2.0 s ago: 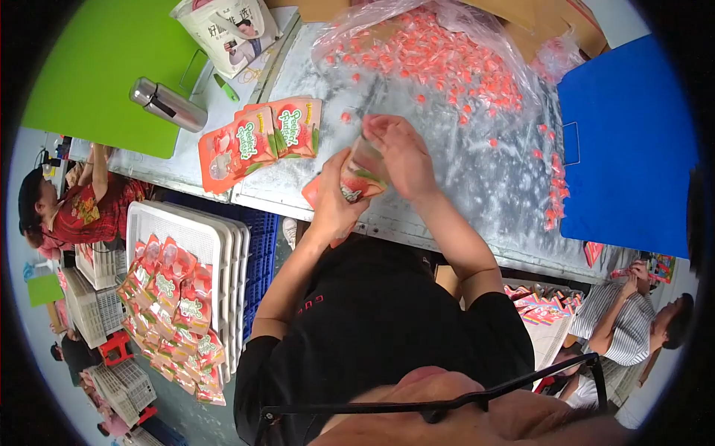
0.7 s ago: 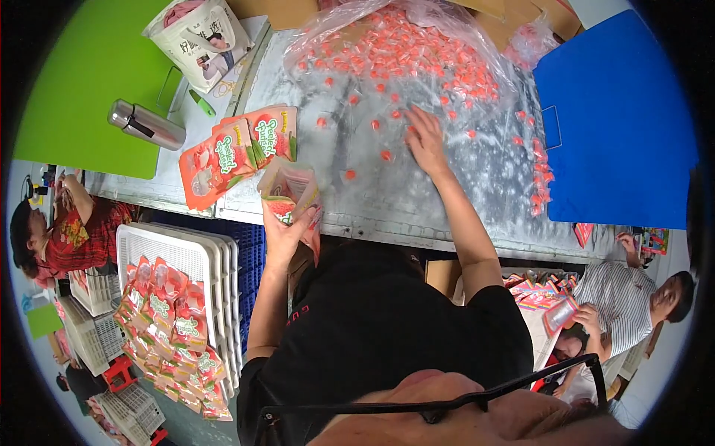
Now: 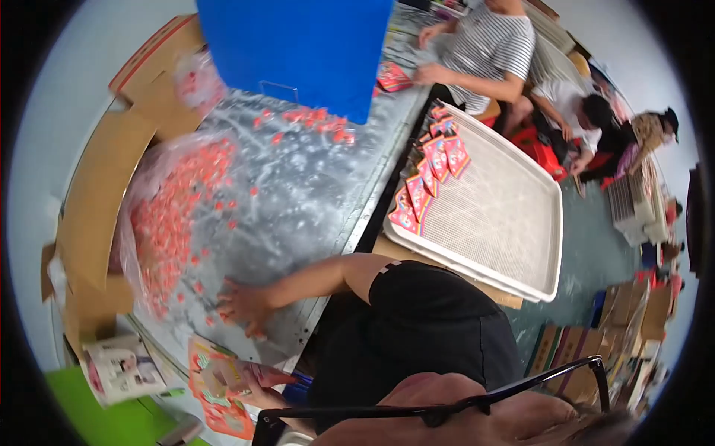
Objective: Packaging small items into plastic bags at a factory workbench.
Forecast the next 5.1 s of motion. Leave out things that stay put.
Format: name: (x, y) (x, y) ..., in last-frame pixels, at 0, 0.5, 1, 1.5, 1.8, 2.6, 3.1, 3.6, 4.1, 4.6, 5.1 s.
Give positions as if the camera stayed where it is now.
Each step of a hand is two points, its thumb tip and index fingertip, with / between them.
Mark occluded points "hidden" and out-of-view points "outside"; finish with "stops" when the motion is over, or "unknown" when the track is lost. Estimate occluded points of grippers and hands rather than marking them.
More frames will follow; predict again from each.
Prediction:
red printed candy pouch: (246, 377) (236, 375) (234, 369) (240, 327) (237, 342) (241, 383) (249, 376) (254, 383) (253, 386) (253, 391) (252, 385)
handful of red wrapped candies: (237, 313) (243, 326) (238, 316) (215, 299) (224, 324) hidden hidden hidden hidden hidden hidden
handful of red wrapped candies: hidden hidden hidden hidden hidden hidden (216, 303) (231, 305) (231, 305) (231, 305) (233, 311)
left hand: (247, 371)/(228, 368) (234, 358)/(211, 358) (243, 361)/(225, 369) (261, 330)/(217, 325) (256, 339)/(213, 340) (254, 373)/(229, 390) (262, 367)/(231, 381) (265, 373)/(240, 389) (268, 377)/(239, 391) (264, 381)/(242, 396) (267, 376)/(237, 389)
right hand: (251, 336)/(228, 320) (265, 356)/(240, 341) (240, 333)/(242, 326) (202, 298)/(199, 296) (204, 314)/(200, 317) (202, 324)/(180, 315) (225, 300)/(206, 293) (240, 297)/(215, 288) (234, 261)/(220, 256) (232, 294)/(212, 284) (241, 326)/(227, 321)

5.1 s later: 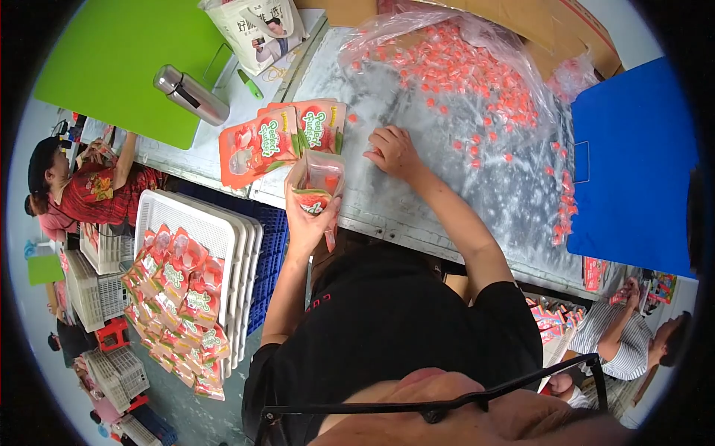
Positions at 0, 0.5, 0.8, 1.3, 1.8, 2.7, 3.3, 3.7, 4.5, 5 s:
red printed candy pouch: (318, 186) (317, 183) (340, 176) (364, 173) (354, 170) (376, 199) (382, 193) (377, 199) (374, 194) (330, 189)
handful of red wrapped candies: (383, 147) (368, 138) (395, 141) (371, 142) hidden hidden hidden hidden hidden hidden
left hand: (335, 202)/(307, 169) (336, 199)/(306, 165) (351, 193)/(326, 152) (383, 183)/(352, 136) (391, 182)/(336, 148) (392, 205)/(393, 174) (373, 188)/(379, 176) (368, 183)/(374, 176) (358, 172)/(371, 169) (327, 172)/(351, 156)
right hand: (369, 159)/(372, 143) (354, 144)/(356, 133) (382, 135)/(388, 140) (362, 136)/(360, 130) (381, 180)/(374, 162) (406, 214)/(400, 211) (413, 169)/(415, 143) (408, 174)/(404, 174) (394, 166)/(390, 163) (348, 203)/(346, 164)

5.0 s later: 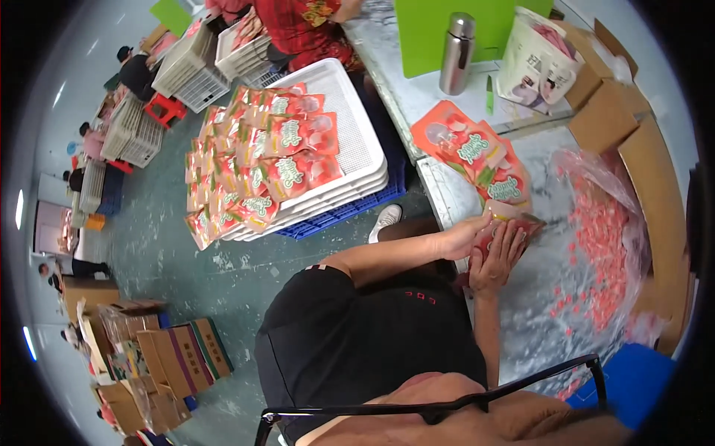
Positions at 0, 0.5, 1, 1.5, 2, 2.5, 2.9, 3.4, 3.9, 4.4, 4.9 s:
red printed candy pouch: (503, 229) (306, 106) (304, 101) (340, 108) stops
red printed candy pouch: (460, 139) (460, 139) (460, 139) (460, 139) (452, 135) (448, 129) (484, 163) (497, 223) (489, 243) (465, 272) (470, 263)
left hand: (491, 211)/(508, 219) (293, 109)/(283, 106) (316, 120)/(310, 100) (476, 154)/(470, 136) (482, 155)/(479, 142) (471, 140)/(467, 139) (487, 190)/(482, 180) (506, 222)/(497, 218) (507, 254)/(502, 241) (455, 285)/(503, 272) (465, 268)/(490, 250)
right hand: (480, 245)/(507, 222) (505, 254)/(514, 238) (506, 271)/(512, 264) (509, 270)/(521, 264) (569, 400)/(572, 399) (573, 385)/(578, 383) (518, 250)/(531, 236) (480, 247)/(486, 237) (454, 246)/(460, 244) (464, 285)/(455, 281) (549, 277)/(570, 277)

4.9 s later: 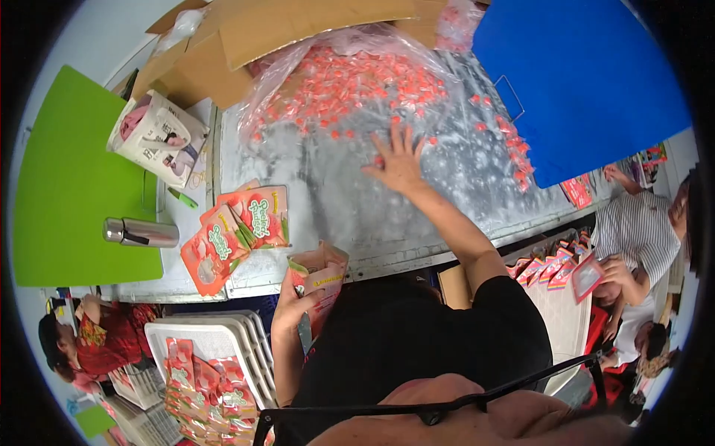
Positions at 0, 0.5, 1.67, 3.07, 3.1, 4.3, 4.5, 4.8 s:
red printed candy pouch: (320, 283) (315, 286) (310, 283) (303, 278) (303, 278) (300, 260) (311, 256) (314, 243)
handful of red wrapped candies: (383, 159) (363, 183) (363, 183) (338, 207) (337, 208) (325, 217) (316, 225) (312, 223)
left hand: (320, 294)/(311, 256) (318, 297)/(305, 261) (313, 298)/(300, 266) (311, 293)/(289, 261) (312, 292)/(290, 260) (325, 264)/(291, 235) (339, 258)/(301, 227) (342, 251)/(290, 222)
right hand: (366, 165)/(373, 136) (366, 165)/(361, 148) (376, 158)/(372, 148) (335, 228)/(321, 209) (336, 227)/(323, 208) (314, 222)/(319, 216) (302, 224)/(304, 217) (300, 220)/(295, 217)

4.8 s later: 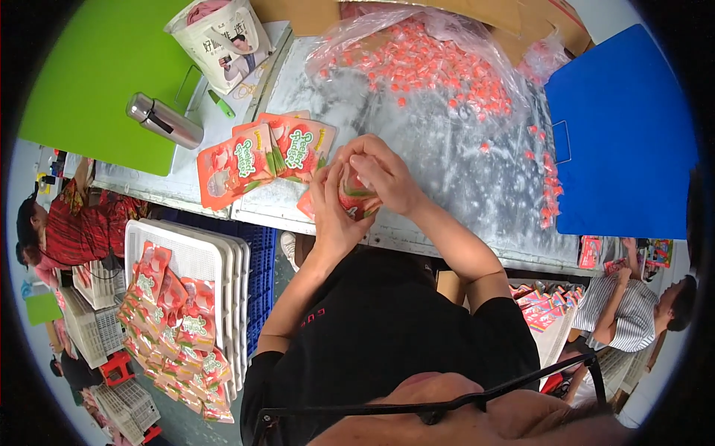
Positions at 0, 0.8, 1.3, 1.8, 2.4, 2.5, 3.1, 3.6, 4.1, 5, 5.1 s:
red printed candy pouch: (351, 192) (338, 189) (324, 198) (318, 202) (321, 202) (320, 203) (321, 202) (345, 197) (358, 200) (319, 192) (321, 193)
handful of red wrapped candies: hidden (392, 97) (405, 165) (405, 165) (405, 165) (408, 169) (420, 178) (419, 187) (374, 183) hidden hidden
left hand: (372, 210)/(339, 161) (357, 215)/(328, 168) (343, 223)/(314, 180) (337, 227)/(309, 186) (337, 227)/(311, 186) (338, 227)/(311, 186) (337, 227)/(312, 186) (356, 221)/(336, 177) (376, 221)/(361, 175) (342, 211)/(300, 175) (342, 213)/(302, 177)
right hand: (354, 162)/(348, 157) (378, 112)/(382, 91) (443, 143)/(444, 124) (423, 167)/(426, 146) (397, 167)/(400, 141) (389, 173)/(389, 149) (403, 191)/(406, 162) (410, 186)/(413, 181) (366, 179)/(371, 174) (352, 125)/(354, 97) (353, 104)/(357, 79)

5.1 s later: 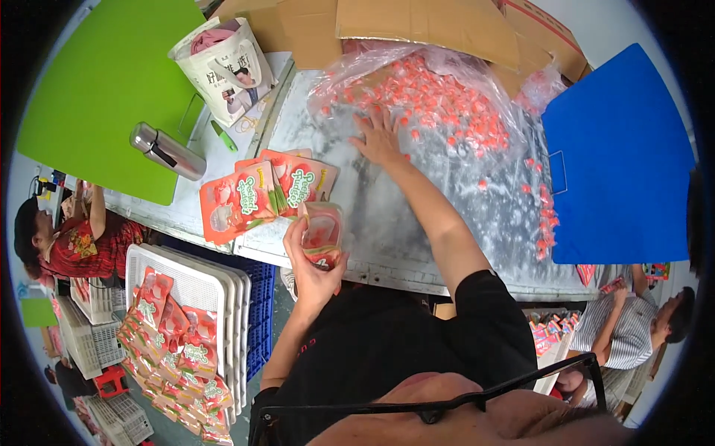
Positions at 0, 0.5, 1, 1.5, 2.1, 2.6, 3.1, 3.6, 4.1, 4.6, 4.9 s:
red printed candy pouch: (322, 234) (321, 236) (321, 239) (321, 242) (352, 230) (359, 224) (333, 232) (340, 247) (329, 243) (339, 246) (347, 246)
handful of red wrapped candies: (374, 119) (386, 210) (386, 210) (389, 220) (411, 205) (349, 236) hidden hidden hidden hidden hidden
right hand: (351, 140)/(355, 114) (404, 155)/(403, 139) (402, 176)/(402, 158) (390, 222)/(384, 205) (406, 191)/(406, 189) (376, 189)/(367, 181) (355, 250)/(352, 240) (369, 266)/(366, 260) (355, 245)/(343, 241) (357, 220)/(355, 221) (362, 217)/(356, 217)

